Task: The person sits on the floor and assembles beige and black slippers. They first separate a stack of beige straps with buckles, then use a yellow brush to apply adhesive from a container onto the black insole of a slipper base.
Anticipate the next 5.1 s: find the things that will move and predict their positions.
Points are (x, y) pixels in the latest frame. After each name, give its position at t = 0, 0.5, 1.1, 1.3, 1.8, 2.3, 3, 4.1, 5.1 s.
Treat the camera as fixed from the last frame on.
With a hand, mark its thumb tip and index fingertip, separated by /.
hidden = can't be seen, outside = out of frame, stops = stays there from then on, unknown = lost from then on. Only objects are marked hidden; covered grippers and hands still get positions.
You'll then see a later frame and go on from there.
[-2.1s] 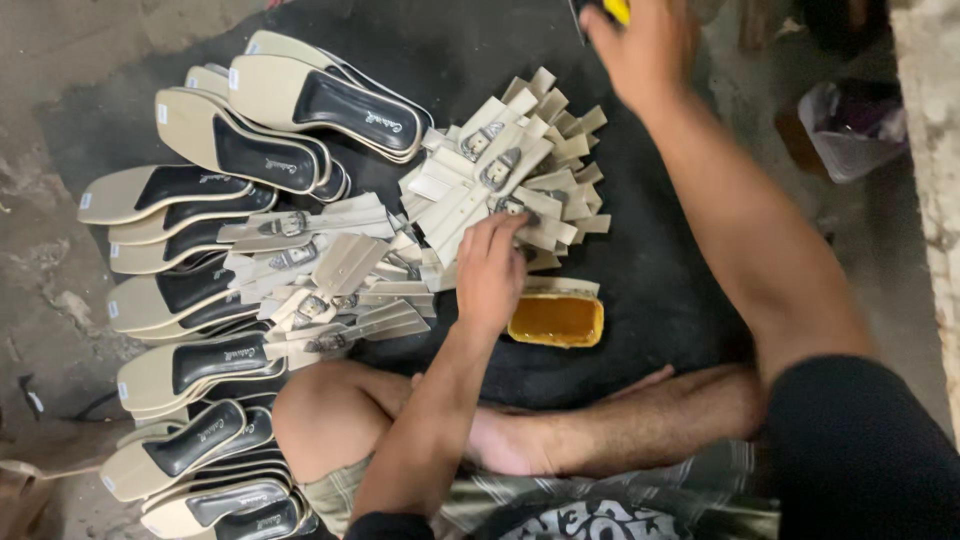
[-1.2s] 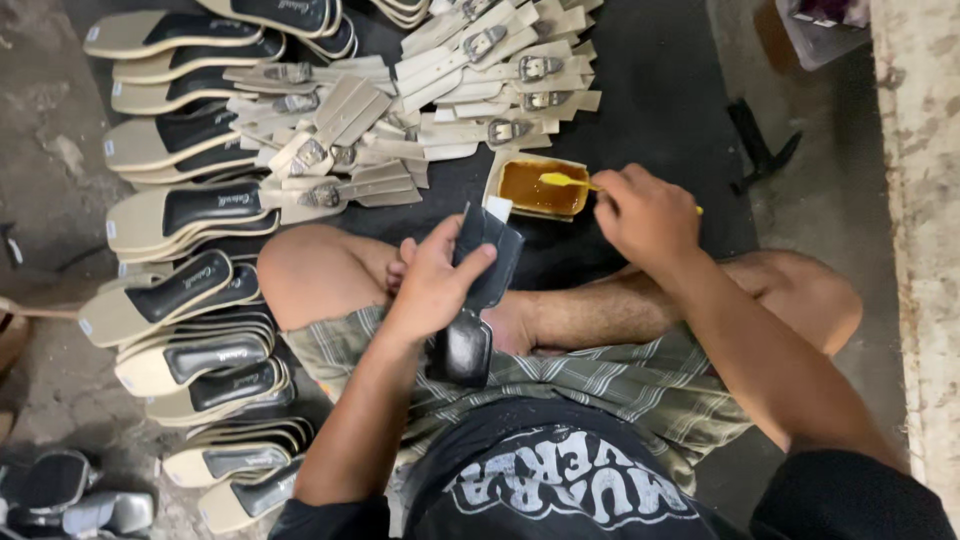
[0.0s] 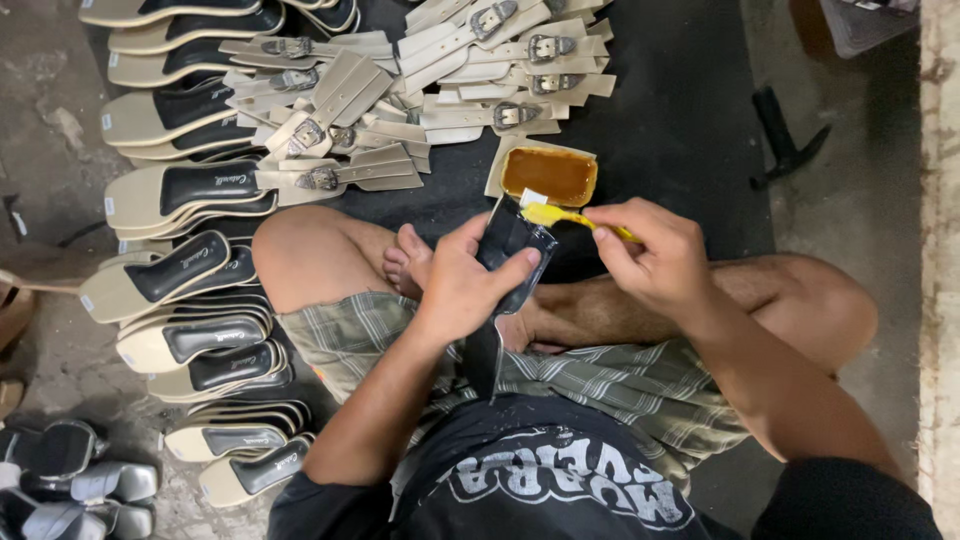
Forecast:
yellow brush: (576, 220) (585, 208) (599, 194) (602, 192) (605, 210) (587, 219) (623, 180) (620, 101) (611, 201)
beige buckle strap with black lining: (495, 297) (504, 299) (509, 314) (512, 338) (430, 202) (439, 191) (572, 192) (667, 20) (667, 20)
beige buckle strap with black lining: hidden hidden hidden hidden hidden hidden hidden (477, 175) (527, 273)
left hand: (528, 253)/(515, 225) (545, 268)/(535, 243) (525, 322)/(535, 286) (545, 400)/(570, 377) (505, 208)/(463, 164) (513, 196)/(472, 153) (605, 249)/(606, 166) (493, 124)/(492, 107) (567, 247)/(560, 212)
right hand: (602, 228)/(595, 211) (606, 216)/(601, 200) (617, 209)/(612, 195) (609, 199)/(606, 188) (619, 222)/(611, 209) (615, 219)/(610, 205) (611, 200)/(606, 186) (644, 117)/(642, 96) (631, 213)/(624, 193)

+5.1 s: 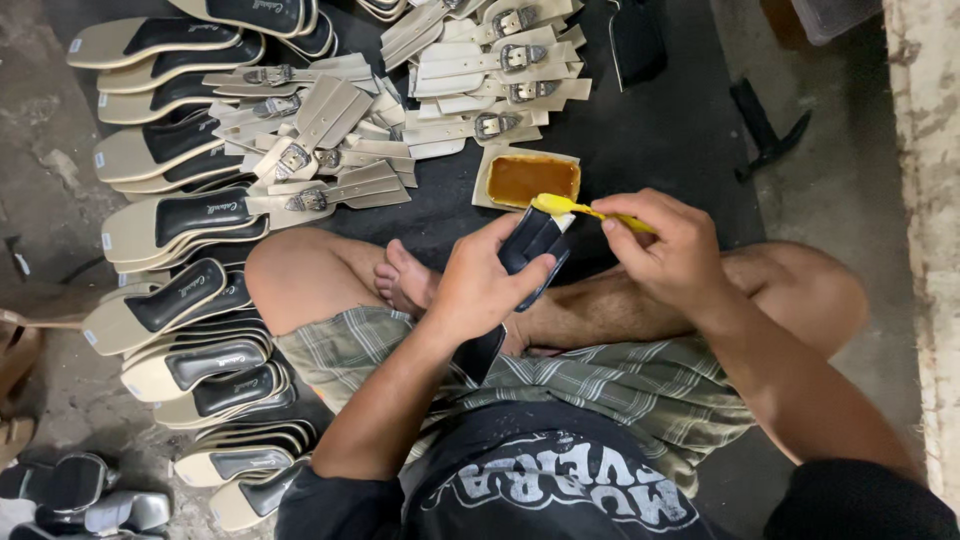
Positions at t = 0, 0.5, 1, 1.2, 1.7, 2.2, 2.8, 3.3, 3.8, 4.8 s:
yellow brush: (588, 212) (593, 227) (592, 198) (597, 194) (607, 194) (596, 185) (598, 203) (631, 126) outside (612, 206)
beige buckle strap with black lining: (510, 288) (493, 267) (529, 286) (567, 316) (451, 202) (465, 191) (475, 196) (608, 147) outside (686, 10)
beige buckle strap with black lining: hidden hidden hidden hidden hidden hidden hidden hidden (536, 67) (465, 288)
left hand: (547, 260)/(539, 225) (520, 229)/(515, 214) (553, 262)/(549, 243) (554, 334)/(562, 308) (496, 231)/(489, 211) (512, 201)/(504, 188) (512, 212)/(505, 190) (599, 219)/(588, 167) (520, 100)/(530, 43) (491, 244)/(485, 225)
right hand: (609, 222)/(600, 204) (614, 232)/(607, 218) (617, 213)/(609, 195) (613, 207)/(606, 191) (614, 204)/(608, 191) (610, 201)/(606, 182) (615, 215)/(609, 197) (615, 169)/(612, 152) outside (614, 207)/(605, 194)

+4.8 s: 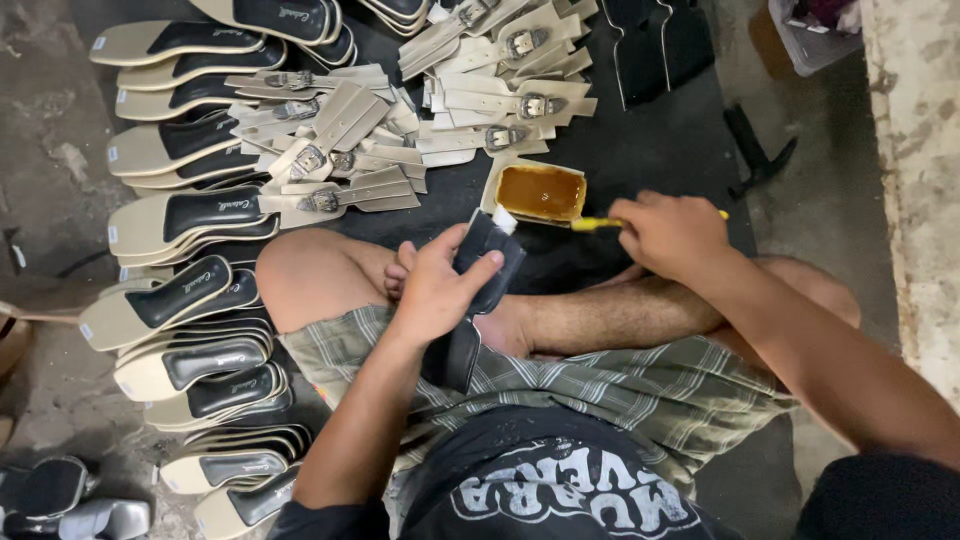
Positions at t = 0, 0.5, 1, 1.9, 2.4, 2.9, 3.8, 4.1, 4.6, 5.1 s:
yellow brush: (618, 222) (584, 231) (599, 252) (599, 208) (604, 238) (607, 210) (612, 241) (602, 250) (599, 230) (632, 217)
beige buckle strap with black lining: (473, 297) (507, 306) (495, 289) (541, 324) (456, 193) (475, 203) (456, 198) (440, 189) (458, 199) (537, 214)
left hand: (500, 255)/(494, 236) (544, 269)/(537, 243) (523, 242)/(518, 229) (527, 368)/(540, 341) (502, 198)/(497, 190) (521, 209)/(508, 195) (497, 202)/(487, 192) (476, 192)/(473, 194) (497, 205)/(491, 207) (562, 228)/(553, 215)
right hand: (619, 223)/(611, 210) (600, 246)/(594, 226) (613, 263)/(607, 246) (609, 219)/(602, 206) (620, 245)/(612, 230) (616, 224)/(613, 207) (615, 241)/(608, 229) (618, 252)/(611, 237) (615, 242)/(613, 226) (590, 251)/(628, 213)

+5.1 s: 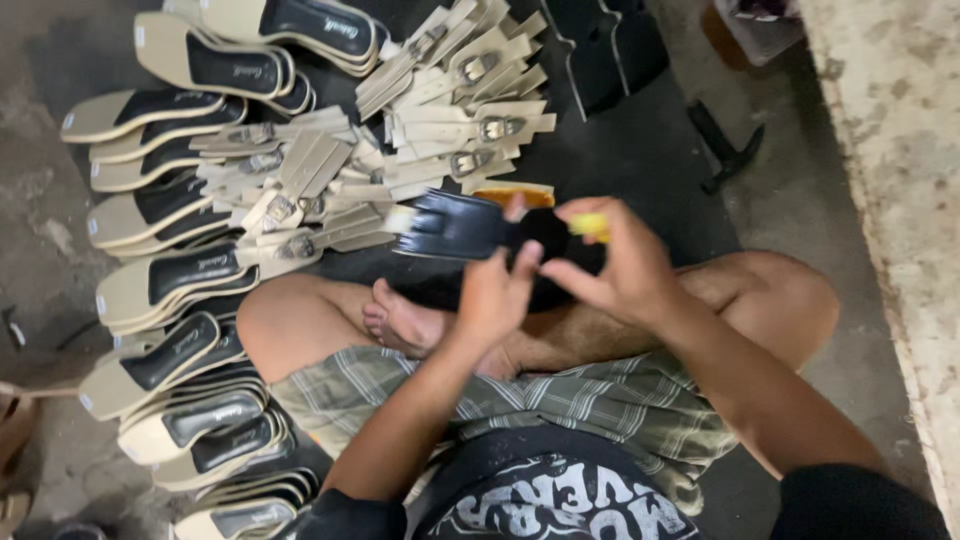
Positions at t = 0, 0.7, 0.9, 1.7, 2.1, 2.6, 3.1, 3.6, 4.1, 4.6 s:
yellow brush: (591, 226) (574, 160) (598, 83) (572, 94) (559, 202) (570, 236) (582, 211) (612, 168) (574, 211) (557, 215)
beige buckle strap with black lining: (502, 233) (564, 179) (685, 100) (598, 46) stops
beige buckle strap with black lining: hidden hidden hidden (478, 96) (428, 108) (437, 314) (448, 269) (465, 215) (271, 219) (271, 219)
beige buckle strap with black lining: hidden hidden hidden hidden hidden hidden hidden hidden (455, 141) (477, 114)
left hand: (530, 243)/(520, 231) (538, 259)/(529, 216) (486, 236)/(468, 198) (499, 151)/(508, 96) (434, 125)/(432, 87) (464, 263)/(459, 240) (482, 263)/(471, 232) (448, 286)/(447, 278) (186, 270)/(217, 225) (468, 132)/(480, 92)
right hand: (555, 264)/(587, 224) (589, 185)/(594, 146) (621, 111)/(625, 82) (581, 127)/(601, 97) (570, 215)/(564, 200) (586, 246)/(576, 230) (577, 230)/(572, 218) (596, 203)/(597, 204) (580, 229)/(581, 213) (558, 222)/(555, 210)

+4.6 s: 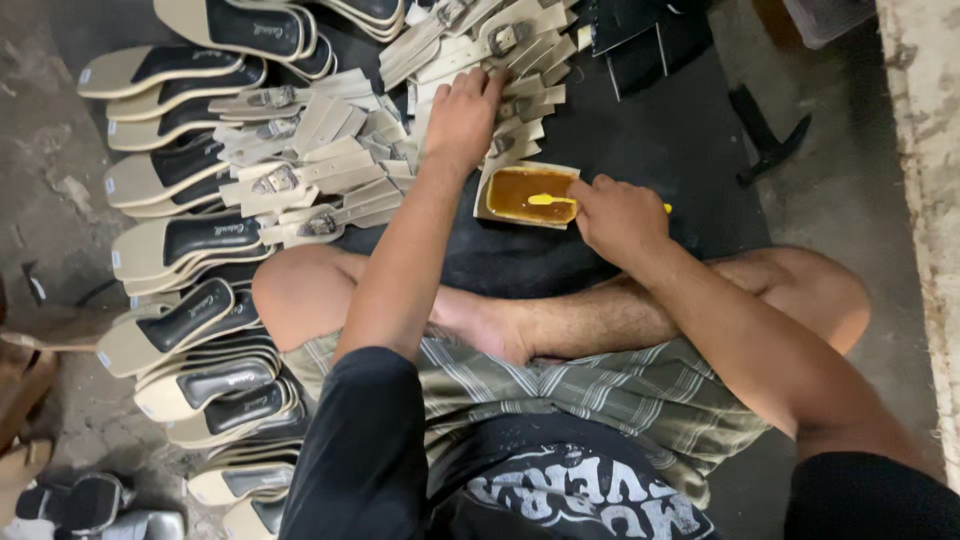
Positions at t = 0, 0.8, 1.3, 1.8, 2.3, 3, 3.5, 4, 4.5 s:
yellow brush: (573, 201) (611, 197) (576, 231) (572, 238) (576, 234) (563, 211) (581, 200) (563, 239) (546, 268)
beige buckle strap with black lining: (495, 93) (464, 249) (484, 308) (476, 301) (477, 299) (507, 317) (493, 301) (420, 219) (415, 224)
left hand: (485, 113)/(498, 71) (457, 196)/(489, 187) (523, 271)/(521, 235) (509, 257)/(507, 231) (500, 252)/(497, 233) (539, 288)/(534, 258) (524, 362)/(533, 334) (483, 226)/(469, 211) (475, 222)/(468, 211)
right hand: (574, 208)/(572, 195) (619, 214)/(614, 198) (592, 234)/(588, 219) (594, 239)/(592, 227) (594, 237)/(591, 225) (586, 223)/(579, 208) (590, 215)/(591, 205) (580, 241)/(574, 226) (571, 263)/(567, 255)

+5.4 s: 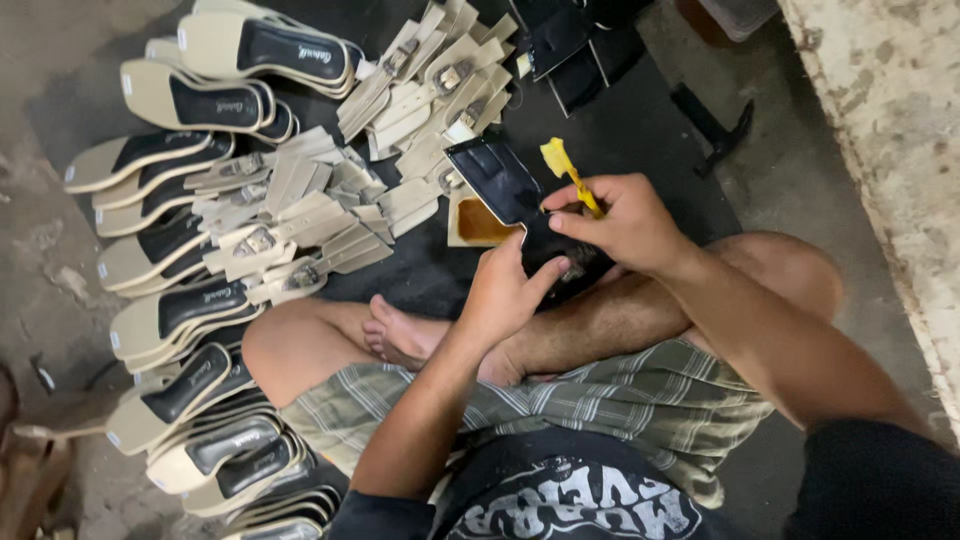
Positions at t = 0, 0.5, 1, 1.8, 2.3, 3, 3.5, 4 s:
yellow brush: (574, 179) outside (565, 69) (556, 236) (518, 254) (548, 239) (548, 227) (544, 251)
beige buckle strap with black lining: (528, 218) (573, 6) (589, 51) stops
beige buckle strap with black lining: hidden (455, 99) (419, 112) (443, 311) (460, 322) (475, 319) (499, 366) (368, 255)
left hand: (564, 263)/(545, 232) (468, 127)/(450, 88) (441, 136)/(402, 98) (463, 279)/(454, 252) (485, 288)/(474, 258) (497, 291)/(465, 232) (514, 431)/(534, 404) (431, 247)/(391, 220)
right hand: (559, 219)/(553, 203) outside (585, 92)/(588, 76) (572, 245)/(561, 231) (543, 262)/(533, 248) (561, 251)/(553, 235) (556, 231)/(551, 221) (558, 259)/(549, 247)

